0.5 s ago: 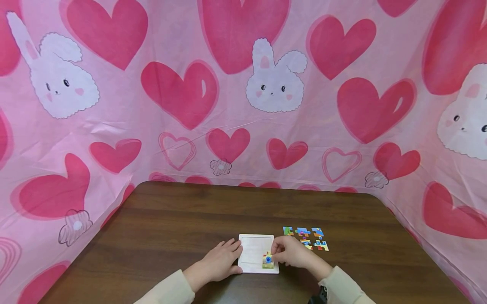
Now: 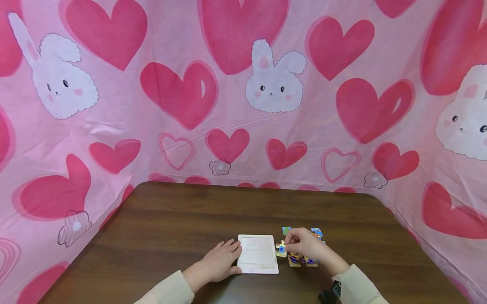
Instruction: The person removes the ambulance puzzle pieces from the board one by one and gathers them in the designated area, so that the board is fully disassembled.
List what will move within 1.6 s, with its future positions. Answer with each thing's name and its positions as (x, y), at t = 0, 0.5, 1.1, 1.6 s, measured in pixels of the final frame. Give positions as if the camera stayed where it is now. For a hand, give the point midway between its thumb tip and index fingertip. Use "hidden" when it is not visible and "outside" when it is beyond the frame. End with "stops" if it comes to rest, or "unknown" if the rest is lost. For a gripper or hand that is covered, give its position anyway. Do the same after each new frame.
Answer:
yellow and blue puzzle piece: (282, 250) (298, 242) (319, 245) (327, 255)
right hand: (286, 250) (303, 243) (323, 245) (332, 254)

